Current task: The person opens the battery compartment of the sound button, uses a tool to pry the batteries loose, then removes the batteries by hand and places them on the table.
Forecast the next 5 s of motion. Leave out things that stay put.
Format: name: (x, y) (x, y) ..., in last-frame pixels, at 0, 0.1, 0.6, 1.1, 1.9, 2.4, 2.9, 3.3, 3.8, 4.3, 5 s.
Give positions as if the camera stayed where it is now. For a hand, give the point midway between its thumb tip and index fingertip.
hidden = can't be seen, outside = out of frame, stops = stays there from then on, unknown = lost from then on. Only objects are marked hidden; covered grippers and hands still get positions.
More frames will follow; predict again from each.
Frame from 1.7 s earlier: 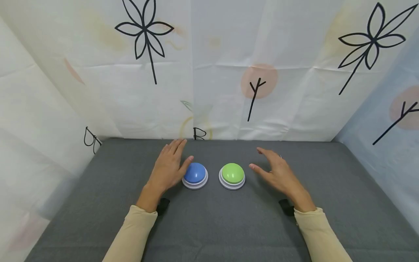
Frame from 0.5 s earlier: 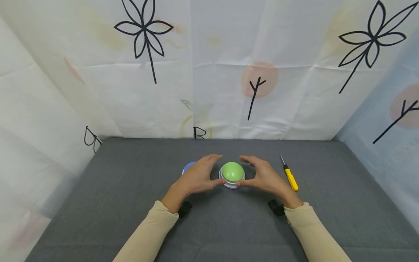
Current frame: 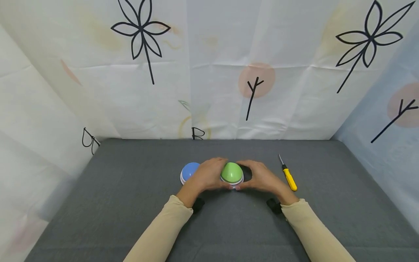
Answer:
green sound button with white base: (232, 175) (232, 175) (232, 171) (232, 168) (232, 169) (232, 166) (235, 168) (235, 172) (236, 177) stops
white battery cover: hidden hidden hidden hidden hidden hidden (237, 178) (235, 181) (235, 187) stops
left hand: (231, 175) (231, 176) (231, 171) (227, 169) (229, 169) (229, 167) (228, 171) (229, 174) (230, 178) stops
right hand: (235, 176) (234, 177) (236, 172) (235, 169) (236, 170) (236, 168) (237, 170) (236, 173) (238, 179) stops

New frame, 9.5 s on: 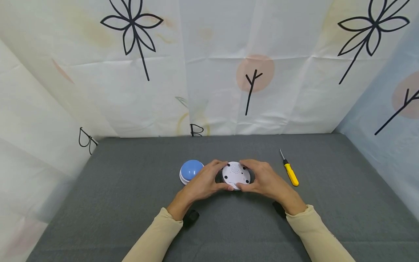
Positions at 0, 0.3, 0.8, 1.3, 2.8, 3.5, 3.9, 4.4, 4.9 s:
white battery cover: (234, 184) (234, 185) (235, 185) (233, 185) (250, 157) (248, 151) stops
right hand: (237, 175) (238, 175) (237, 176) (236, 178) (252, 161) (249, 152) (249, 154) (266, 153) (284, 166)

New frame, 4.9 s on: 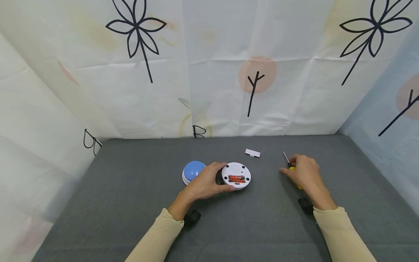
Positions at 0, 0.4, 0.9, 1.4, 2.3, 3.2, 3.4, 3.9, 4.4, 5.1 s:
yellow-handled screwdriver: (291, 167) (294, 171) (293, 171) (281, 158) (265, 167) (260, 172) (263, 171) (264, 168) stops
right hand: (286, 167) (295, 173) (298, 176) (285, 160) (270, 163) (264, 171) (267, 169) (270, 167) stops

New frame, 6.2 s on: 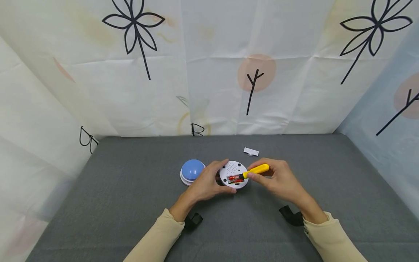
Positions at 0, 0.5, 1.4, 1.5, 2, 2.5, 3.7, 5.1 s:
yellow-handled screwdriver: (248, 174) (248, 176) (249, 179) (249, 180) (249, 180) (249, 178) (256, 168) (256, 164)
right hand: (248, 176) (248, 176) (247, 182) (247, 184) (247, 183) (247, 180) (255, 168) (255, 164)

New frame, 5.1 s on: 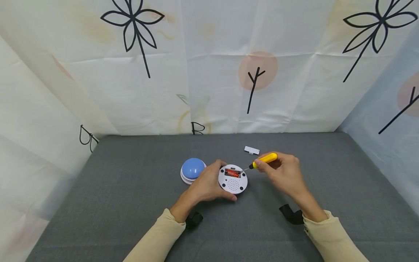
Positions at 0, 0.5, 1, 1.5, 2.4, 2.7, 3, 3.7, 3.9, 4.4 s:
yellow-handled screwdriver: (257, 163) (262, 162) (262, 162) (264, 161) (287, 153) (290, 154) (287, 158) (288, 163) stops
right hand: (256, 163) (262, 158) (264, 159) (265, 157) (288, 152) (291, 154) (291, 160) (289, 166) (288, 162) (253, 166)

